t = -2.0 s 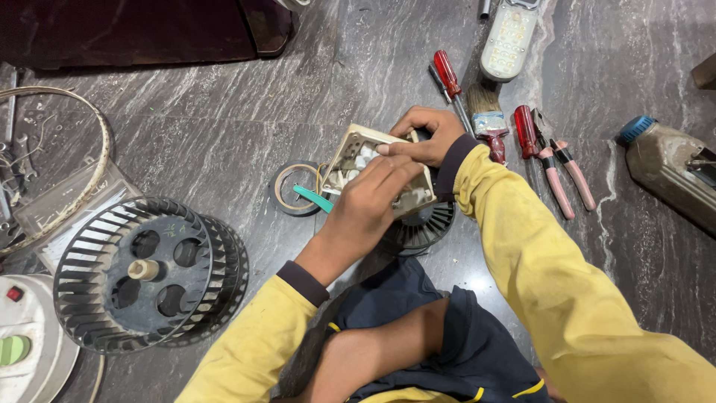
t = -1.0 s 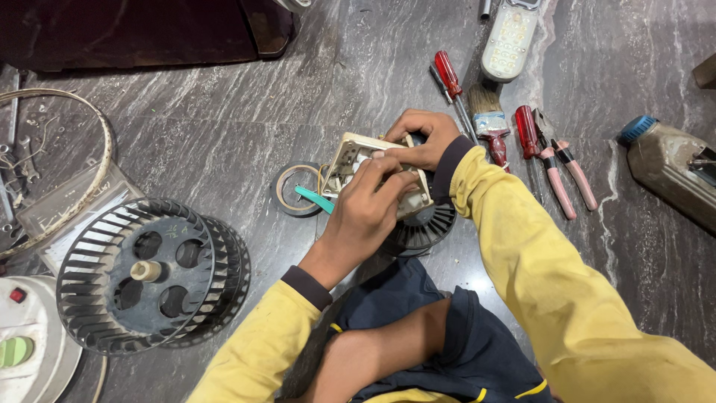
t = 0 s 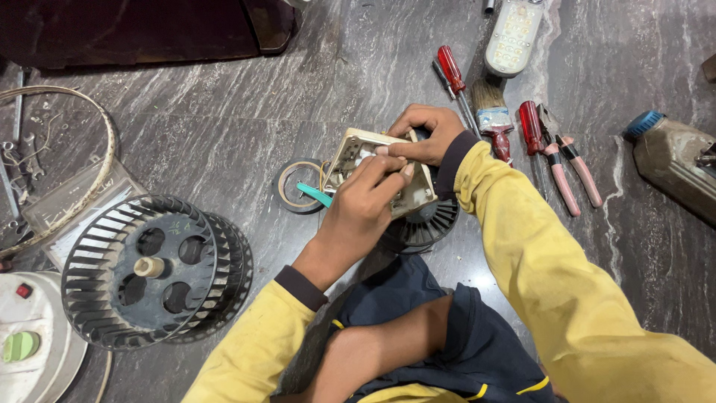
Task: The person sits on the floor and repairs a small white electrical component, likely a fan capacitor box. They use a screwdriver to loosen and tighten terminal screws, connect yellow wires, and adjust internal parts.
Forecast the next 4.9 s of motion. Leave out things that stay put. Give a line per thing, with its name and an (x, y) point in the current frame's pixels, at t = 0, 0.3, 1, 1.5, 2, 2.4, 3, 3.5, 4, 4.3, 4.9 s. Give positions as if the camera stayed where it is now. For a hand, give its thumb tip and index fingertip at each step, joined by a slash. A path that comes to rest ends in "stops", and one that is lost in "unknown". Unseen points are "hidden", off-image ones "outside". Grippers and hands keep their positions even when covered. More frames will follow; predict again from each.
cream plastic switch box base: (412, 188) (410, 190) (410, 190) (412, 191) (403, 191) (398, 195) (403, 194) (423, 184) (418, 189) (414, 190) (409, 192)
left hand: (392, 188)/(407, 171) (409, 184)/(408, 179) (402, 192)/(417, 173) (403, 190)/(426, 168) (363, 184)/(361, 168) (368, 208)/(371, 188) (378, 203)/(403, 172) (419, 188)/(421, 177) (402, 193)/(412, 165) (409, 188)/(408, 175) (393, 192)/(411, 172)
right hand: (389, 152)/(394, 142) (388, 153)/(389, 140) (386, 153)/(389, 142) (387, 155)/(392, 143) (383, 161)/(388, 148) (372, 170)/(376, 155) (379, 166)/(380, 154) (391, 153)/(394, 140) (387, 151)/(391, 141) (384, 154)/(388, 143) (381, 155)/(382, 144)

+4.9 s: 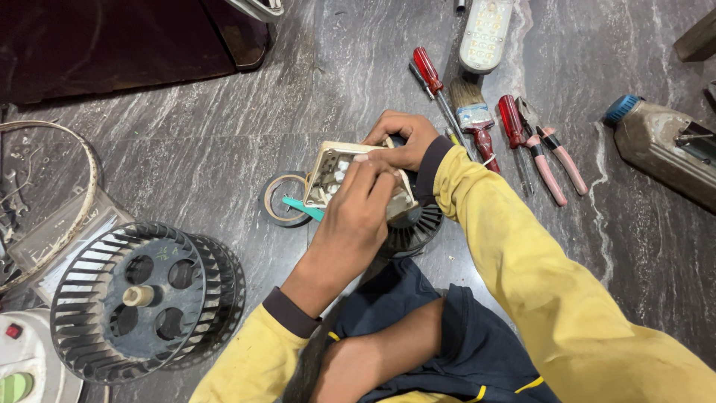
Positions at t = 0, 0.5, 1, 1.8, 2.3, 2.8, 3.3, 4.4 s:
white switch faceplate with wires: (339, 169) (337, 174) (333, 178) (337, 176) (338, 172) (339, 170) (347, 163) (362, 162)
left hand: (381, 197)/(396, 176) (381, 207)/(394, 174) (374, 206)/(391, 176) (387, 202)/(390, 174) (372, 206)/(385, 173) (365, 208)/(385, 171) (398, 187)/(371, 192) (380, 225)/(382, 199)
right hand: (368, 160)/(369, 149) (360, 166)/(363, 154) (356, 169)/(353, 157) (358, 170)/(359, 156) (361, 167)/(362, 155) (365, 164)/(361, 152) (364, 164)/(368, 152) (394, 151)/(395, 140)

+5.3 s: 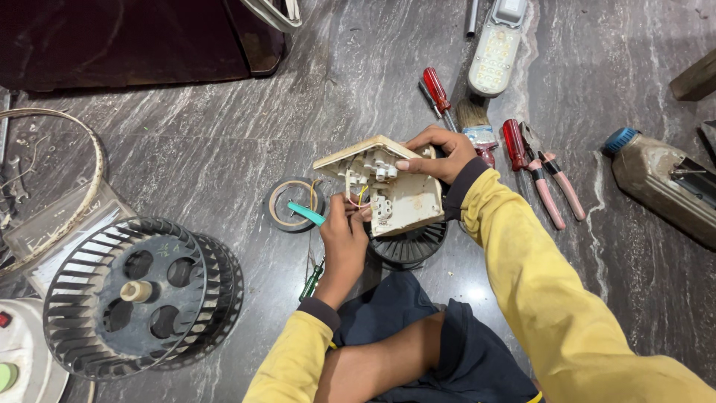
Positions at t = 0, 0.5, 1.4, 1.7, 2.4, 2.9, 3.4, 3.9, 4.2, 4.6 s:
cream plastic switch box base: (406, 201) (405, 202) (400, 200) (401, 200) (399, 199) (400, 197) (418, 193) stops
white switch faceplate with wires: (367, 161) (366, 162) (360, 163) (357, 163) (353, 164) (352, 171) (377, 155) (376, 155) (374, 157) (374, 163)
left hand: (358, 208)/(356, 198) (358, 206)/(355, 198) (365, 197)/(360, 192) (374, 194)/(371, 198) (365, 197)/(367, 191) (381, 201)/(379, 194) (396, 189)/(393, 185) (397, 190)/(391, 189) (394, 192)/(389, 188) (389, 198)/(385, 190)
right hand: (405, 168)/(405, 152) (402, 171)/(402, 154) (392, 172)/(392, 155) (391, 172)/(390, 152) (384, 173)/(382, 155) (383, 176)/(379, 156) (414, 163)/(411, 144) (415, 163)/(411, 145) (411, 165)/(407, 146) (407, 168)/(406, 151)

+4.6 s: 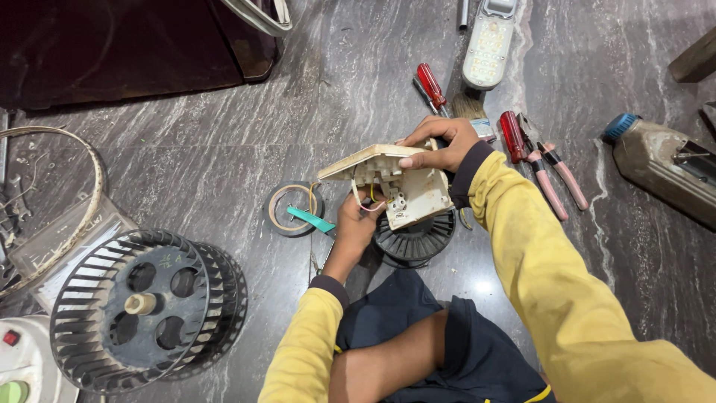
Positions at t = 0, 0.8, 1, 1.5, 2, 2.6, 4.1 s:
cream plastic switch box base: (417, 191) (417, 190) (421, 190) (426, 214) (421, 214) (418, 213) (429, 243)
white switch faceplate with wires: (373, 162) (370, 157) (379, 149) (398, 161) (399, 154) (406, 157) (417, 183)
left hand: (390, 196)/(385, 189) (393, 191)/(369, 160) (397, 186)/(388, 175) (390, 204)/(383, 201) (388, 203)/(379, 202) (390, 199)/(383, 197) (391, 217)/(381, 213)
right hand: (406, 165)/(404, 148) (409, 163)/(406, 143) (415, 156)/(416, 139) (438, 170)/(441, 155) (434, 167)/(438, 153) (427, 162)/(451, 125) (453, 189)/(465, 163)

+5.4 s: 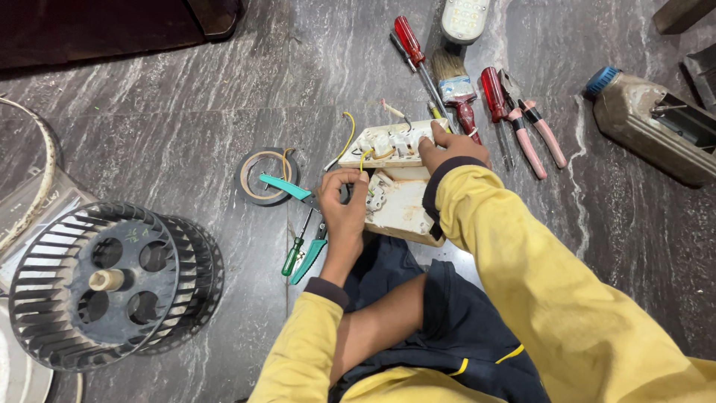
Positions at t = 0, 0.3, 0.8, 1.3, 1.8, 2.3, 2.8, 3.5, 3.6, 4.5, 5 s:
cream plastic switch box base: (401, 206) (398, 207) (397, 204) (401, 200) (401, 199) (417, 198) (408, 203) (413, 198) (417, 198) (428, 198) (431, 195)
white switch faceplate with wires: (394, 144) (393, 144) (394, 140) (397, 140) (395, 137) (395, 135) (393, 133) (401, 135) (403, 134) (411, 139) (414, 135)
left hand: (366, 175)/(363, 181) (364, 179)/(357, 183) (369, 180)/(363, 185) (374, 181)/(368, 184) (375, 181)/(371, 178) (377, 175)/(375, 176) (371, 170)/(373, 176) (377, 174)/(380, 184) (380, 173)/(381, 184) (394, 170)/(390, 182) (396, 169)/(392, 180)
right hand: (420, 140)/(436, 126) (420, 143)/(434, 125) (421, 138)/(434, 116) (423, 137)/(438, 117) (416, 134)/(432, 113) (403, 152)/(396, 142) (389, 187)/(380, 168) (402, 172)/(393, 167) (403, 170)/(399, 167) (411, 170)/(407, 175) (412, 166)/(402, 164)

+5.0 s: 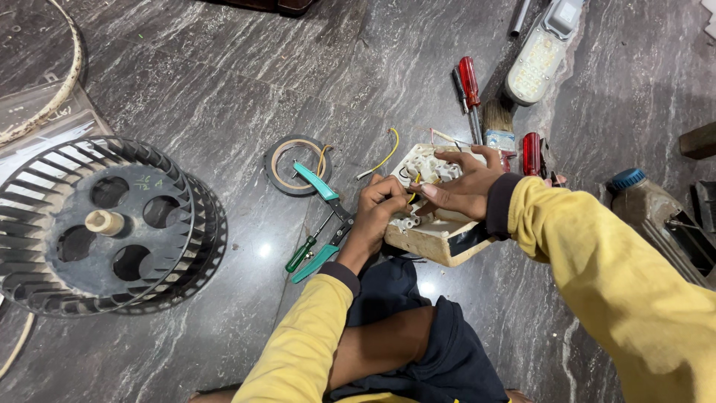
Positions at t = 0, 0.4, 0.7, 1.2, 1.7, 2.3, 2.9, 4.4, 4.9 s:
cream plastic switch box base: (434, 232) (432, 230) (428, 231) (434, 232) (436, 241) (419, 225) (430, 227) (412, 260) (412, 236)
white switch faceplate with wires: (434, 169) (428, 165) (427, 163) (427, 164) (428, 164) (427, 169) (416, 171) stops
left hand: (411, 196)/(404, 205) (408, 198)/(404, 199) (400, 188)/(407, 190) (383, 198)/(400, 184) (418, 274)/(407, 212) (398, 254)/(404, 206) (404, 256)/(412, 215) (367, 281)/(392, 226) (370, 207)/(394, 196)
right hand: (426, 198)/(412, 192) (421, 184)/(414, 194) (418, 183)/(411, 192) (421, 183)/(411, 189) (420, 190)/(410, 199) (462, 138)/(466, 149) (447, 265)/(440, 189) (479, 267)/(444, 245) (453, 245)/(416, 219)

